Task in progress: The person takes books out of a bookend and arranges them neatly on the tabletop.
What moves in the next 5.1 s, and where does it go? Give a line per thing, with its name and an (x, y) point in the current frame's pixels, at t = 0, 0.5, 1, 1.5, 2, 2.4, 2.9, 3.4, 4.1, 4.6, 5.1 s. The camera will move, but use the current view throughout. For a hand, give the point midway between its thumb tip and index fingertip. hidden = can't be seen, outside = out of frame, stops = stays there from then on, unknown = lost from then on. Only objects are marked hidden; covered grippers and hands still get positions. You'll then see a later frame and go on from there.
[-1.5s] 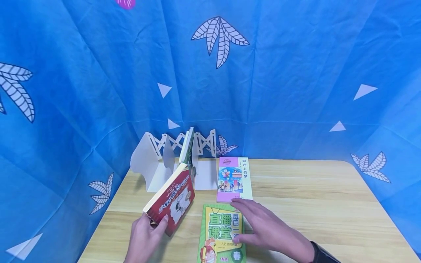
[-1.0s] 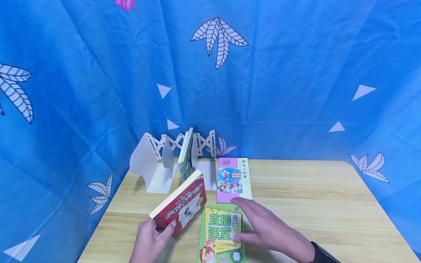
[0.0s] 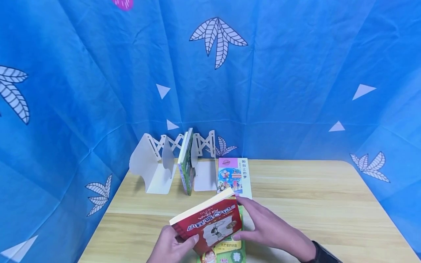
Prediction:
red Diary of a Wimpy Kid book: (209, 224) (214, 228) (218, 224) (222, 219) (230, 209) (235, 201) (247, 190) (259, 182) (271, 178) (275, 177) (277, 178)
left hand: (196, 228) (202, 229) (203, 228) (201, 221) (191, 210) (180, 202) (166, 190) (165, 186) stops
right hand: (227, 214) (226, 216) (229, 218) (236, 214) (243, 204) (248, 198) (261, 189) (272, 181) (279, 173) (283, 173) (285, 174)

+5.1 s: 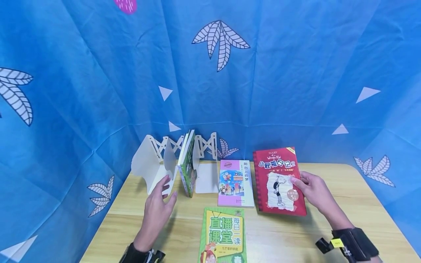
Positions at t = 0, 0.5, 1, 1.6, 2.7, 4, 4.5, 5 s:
left hand: (166, 185) (168, 185) (167, 185) (167, 184) (164, 185) (166, 183) (171, 177) (175, 175)
right hand: (287, 177) (289, 176) (287, 176) (287, 179) (288, 185) (288, 188) (290, 187) (277, 196)

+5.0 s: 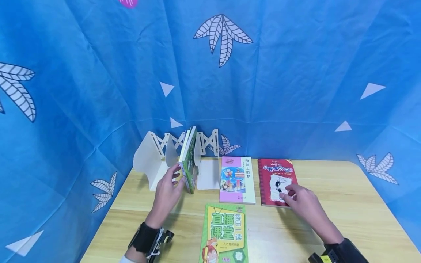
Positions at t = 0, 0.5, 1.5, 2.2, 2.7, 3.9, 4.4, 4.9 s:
pale picture book with red deer: (185, 155) (185, 155) (185, 156) (183, 159) (182, 164) (176, 188) (178, 197) (193, 207)
left hand: (177, 171) (178, 170) (182, 168) (180, 170) (178, 171) (166, 194) (165, 209) (182, 214)
right hand: (279, 193) (273, 201) (269, 209) (269, 212) (268, 211) (269, 215) (267, 216) (262, 217)

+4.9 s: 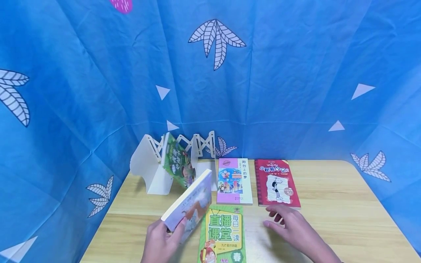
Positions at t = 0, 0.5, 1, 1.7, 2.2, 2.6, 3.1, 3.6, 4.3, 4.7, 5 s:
pale picture book with red deer: (190, 208) (211, 214) (226, 221) (241, 231) (242, 231) (241, 228) (254, 209) (277, 190) (300, 178) (312, 176) (316, 174)
left hand: (180, 216) (199, 221) (215, 226) (230, 235) (230, 232) (230, 228) (221, 218) (209, 207) (192, 201) (191, 200) (189, 201)
right hand: (259, 217) (251, 217) (248, 216) (242, 226) (243, 226) (246, 223) (262, 206) (285, 189) (308, 177) (320, 174) (324, 171)

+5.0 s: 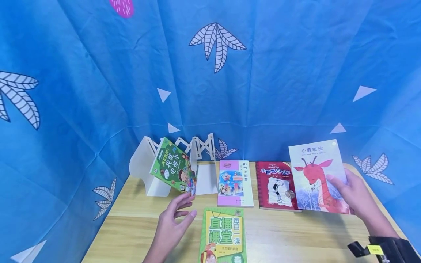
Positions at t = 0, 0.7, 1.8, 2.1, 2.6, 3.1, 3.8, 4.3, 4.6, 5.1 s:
pale picture book with red deer: (318, 177) (320, 178) (315, 185) stops
left hand: (189, 203) (187, 204) (174, 203) (174, 202) (173, 199) (170, 194) (171, 183) (170, 176) stops
right hand: (326, 174) (326, 171) (326, 183) (327, 184) (327, 187) (327, 187) (320, 190) (311, 196) (309, 199) (308, 201)

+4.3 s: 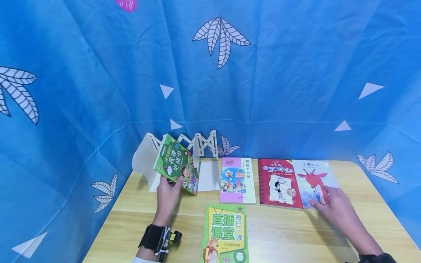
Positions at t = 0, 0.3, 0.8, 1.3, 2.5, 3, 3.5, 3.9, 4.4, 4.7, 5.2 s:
dark green picture book with cartoon children: (177, 164) (177, 164) (177, 164) (177, 165) (169, 183) (168, 196) (185, 201) (200, 203) (217, 208) (228, 210) (241, 218)
left hand: (172, 173) (172, 172) (171, 172) (171, 173) (157, 193) (155, 207) (171, 212) (186, 212) (201, 215) (211, 218) (223, 222)
right hand: (314, 194) (312, 197) (310, 199) (310, 201) (305, 202) (301, 203) (292, 205) (278, 206) (266, 207) (262, 209) (255, 216)

